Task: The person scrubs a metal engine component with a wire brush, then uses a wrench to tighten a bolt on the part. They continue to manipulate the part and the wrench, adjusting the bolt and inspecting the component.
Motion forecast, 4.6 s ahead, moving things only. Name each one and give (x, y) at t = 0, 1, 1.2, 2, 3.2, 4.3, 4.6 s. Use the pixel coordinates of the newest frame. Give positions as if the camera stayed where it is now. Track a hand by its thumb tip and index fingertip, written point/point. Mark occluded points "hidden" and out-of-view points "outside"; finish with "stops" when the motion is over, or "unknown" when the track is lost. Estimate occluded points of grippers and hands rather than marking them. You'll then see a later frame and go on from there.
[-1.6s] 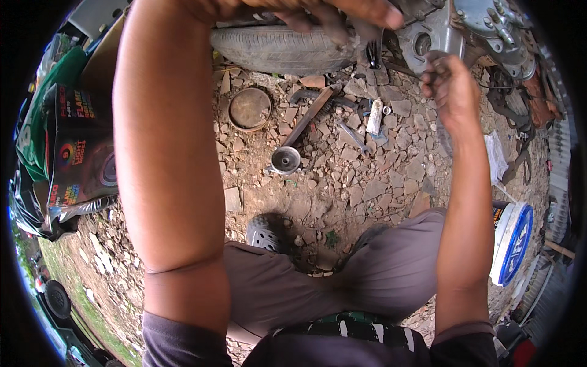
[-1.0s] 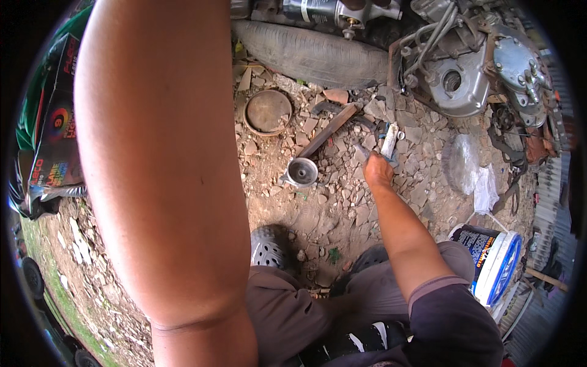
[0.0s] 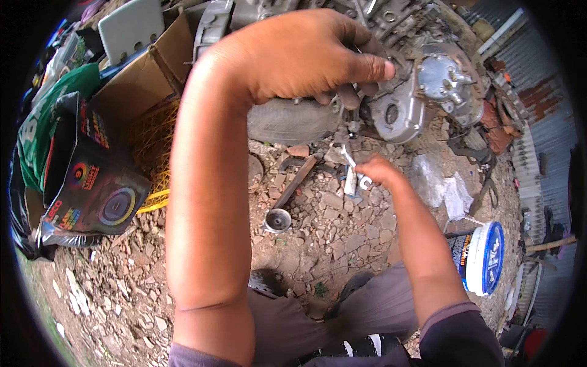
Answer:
open-end steel wrench: (356, 167) (407, 105) (414, 114) (412, 116) (413, 124) (408, 116) (409, 115)
small brass threaded bolt: hidden (436, 134) (434, 120) (421, 112) (416, 120) (413, 115) (414, 115)
left hand: (399, 78)/(377, 72) (399, 116)/(388, 119) (402, 124)/(390, 123) (401, 128)/(391, 128) (400, 139)/(392, 128) (392, 127)/(397, 106) (394, 127)/(397, 105)
right hand: (354, 169)/(360, 170) (436, 136)/(433, 120) (433, 129)/(433, 108) (425, 118)/(421, 105) (419, 125)/(412, 115) (417, 123)/(412, 106) (414, 125)/(412, 106)

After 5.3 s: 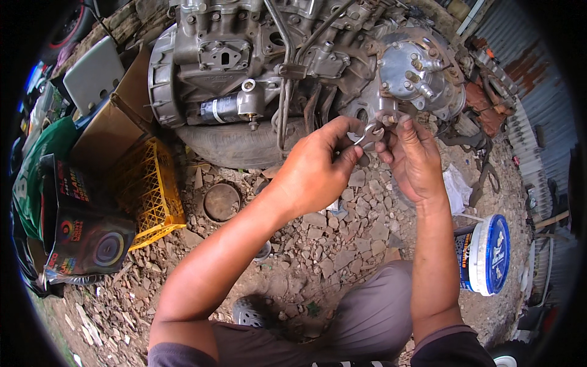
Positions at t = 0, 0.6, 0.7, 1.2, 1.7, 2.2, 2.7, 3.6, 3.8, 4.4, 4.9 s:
open-end steel wrench: (360, 142) (348, 128) (347, 127) (344, 128) (347, 134) (346, 133) (344, 128) (346, 126) (347, 130) (347, 130) (354, 141)
small brass threaded bolt: (388, 120) (386, 114) (379, 114) (367, 114) (368, 122) (364, 125) (365, 121) (368, 118) (368, 122) (389, 120) (370, 129)
left hand: (357, 151)/(358, 133) (349, 137)/(347, 119) (347, 137)/(344, 118) (345, 136)/(342, 116) (346, 142)/(345, 125) (344, 144)/(343, 126) (346, 136)/(344, 115) (346, 136)/(350, 112) (347, 138)/(350, 114) (350, 138)/(348, 117) (356, 152)/(358, 133)
right hand: (405, 119)/(378, 113) (390, 121)/(389, 109) (383, 122)/(383, 108) (373, 123)/(373, 109) (373, 128)/(372, 121) (366, 133)/(369, 126) (361, 133)/(368, 120) (368, 124)/(366, 119) (367, 129)/(363, 126) (393, 118)/(387, 115) (377, 124)/(369, 127)

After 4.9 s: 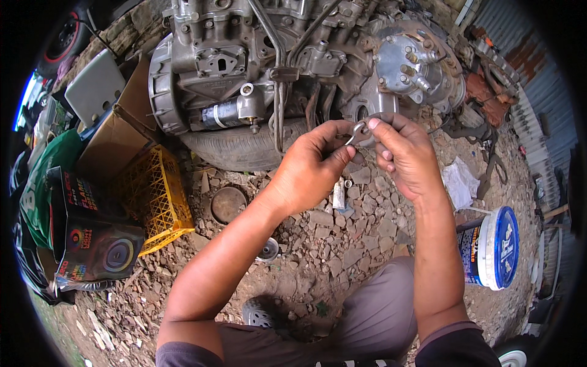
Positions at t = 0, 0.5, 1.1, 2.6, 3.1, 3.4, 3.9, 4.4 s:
open-end steel wrench: (352, 139) (331, 124) (322, 118) (324, 116) (323, 127) (303, 180) (238, 263) (229, 237)
cast metal engine housing with pipes: (268, 250) (268, 250) (268, 250) (268, 250) (268, 250) (268, 250) (268, 248) (248, 233)
small brass threaded bolt: (367, 127) (364, 130) (377, 127) (362, 124) (344, 152) (340, 179) (337, 183) (335, 187)
small metal washer: hidden (358, 134) (345, 128) (349, 126) hidden hidden hidden hidden
left hand: (354, 150)/(356, 131) (354, 135)/(349, 124) (341, 123)/(343, 113) (345, 120)/(344, 109) (336, 140)/(327, 129) (322, 204)/(310, 189) (281, 263)/(262, 237) (245, 222)/(221, 222)
right hand: (374, 121)/(367, 125) (369, 127)/(365, 131) (382, 125)/(368, 109) (373, 128)/(360, 115) (346, 150)/(336, 149) (339, 182)/(340, 178) (343, 205)/(344, 200) (337, 195)/(338, 185)

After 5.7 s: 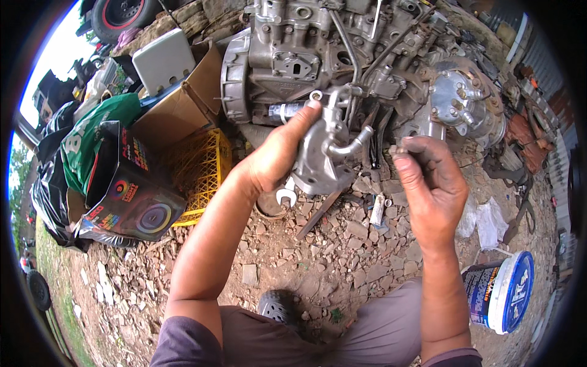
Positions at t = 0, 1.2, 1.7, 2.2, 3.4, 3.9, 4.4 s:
open-end steel wrench: (287, 191) (306, 221) (309, 219) (305, 220) (351, 188) (375, 148) (381, 146)
cast metal engine housing with pipes: (328, 145) (374, 157) (376, 158) (373, 154) (340, 115) (271, 87) (296, 116)
small brass threaded bolt: (397, 151) (399, 147) (403, 149) (395, 145) (342, 88) (266, 56) (318, 103)
left hand: (312, 98)/(346, 126) (362, 114)/(374, 142) (365, 119)/(371, 137) (361, 113)/(373, 135) (289, 87)/(345, 86) (232, 66)/(285, 58) (261, 79)/(307, 90)
right hand: (398, 160)/(404, 143) (401, 149)/(406, 139) (404, 143)/(408, 140) (397, 148)/(405, 132) (359, 177)/(344, 174) (393, 169)/(383, 162) (394, 168)/(381, 146)

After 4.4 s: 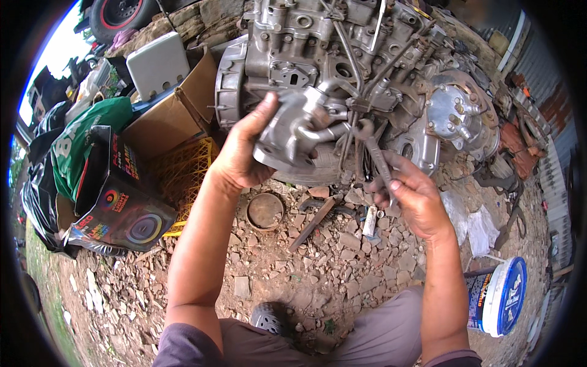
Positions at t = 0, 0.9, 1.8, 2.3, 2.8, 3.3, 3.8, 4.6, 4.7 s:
open-end steel wrench: (379, 161) (377, 180) (371, 186) (381, 169) (391, 164) (396, 154) (384, 163) (366, 184) (365, 184)
cast metal engine housing with pipes: (298, 130) (326, 176) (320, 180) (328, 158) (357, 149) (352, 141) (331, 159) (336, 177) (335, 177)
small brass threaded bolt: (318, 117) (348, 180) (345, 188) (362, 164) (391, 142) (386, 132) (352, 162) (346, 186) (345, 186)
left hand: (262, 90)/(307, 102) (332, 136)/(336, 161) (329, 147)/(334, 166) (325, 108)/(348, 133) (334, 114)/(366, 125) (317, 108)/(355, 113) (340, 130)/(341, 140) (354, 162)/(342, 162) (353, 160)/(342, 160)
right hand: (392, 183)/(379, 160) (396, 181)/(392, 172) (386, 183)/(382, 175) (388, 170)/(386, 163) (383, 166)/(372, 148) (387, 163)/(372, 155) (405, 167)/(398, 157) (396, 185)/(377, 175) (391, 184)/(376, 172)

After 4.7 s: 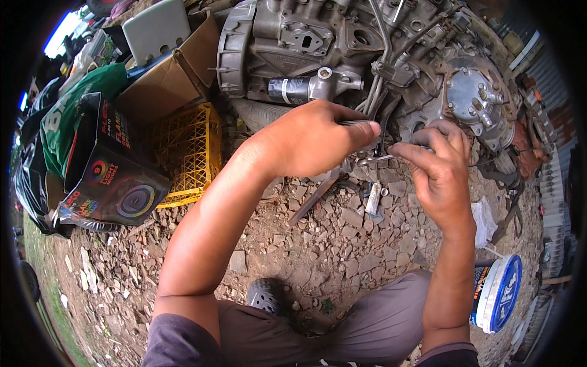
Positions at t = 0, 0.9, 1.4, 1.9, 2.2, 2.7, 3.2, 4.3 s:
open-end steel wrench: (383, 158) (414, 142) (417, 134) (410, 143) (422, 126) (396, 153) (390, 164) (406, 173)
cast metal engine housing with pipes: (353, 147) (370, 123) (390, 117) (369, 124) (348, 109) (336, 148) (358, 159) (369, 168)
small brass threaded bolt: (363, 158) (411, 134) (426, 107) (410, 118) (377, 121) (364, 151) hidden hidden
left hand: (377, 129)/(359, 129) (361, 71)/(383, 98) (370, 73)/(398, 83) (355, 68)/(390, 90) (368, 91)/(357, 78) (375, 117)/(359, 117) (395, 153)/(355, 122) (404, 161)/(373, 129)
right hand: (411, 161)/(397, 146) (422, 141)/(410, 129) (412, 139)/(397, 113) (398, 152)/(385, 135) (423, 131)/(418, 119) (420, 159)/(406, 143) (424, 170)/(406, 156) (426, 179)/(419, 166)

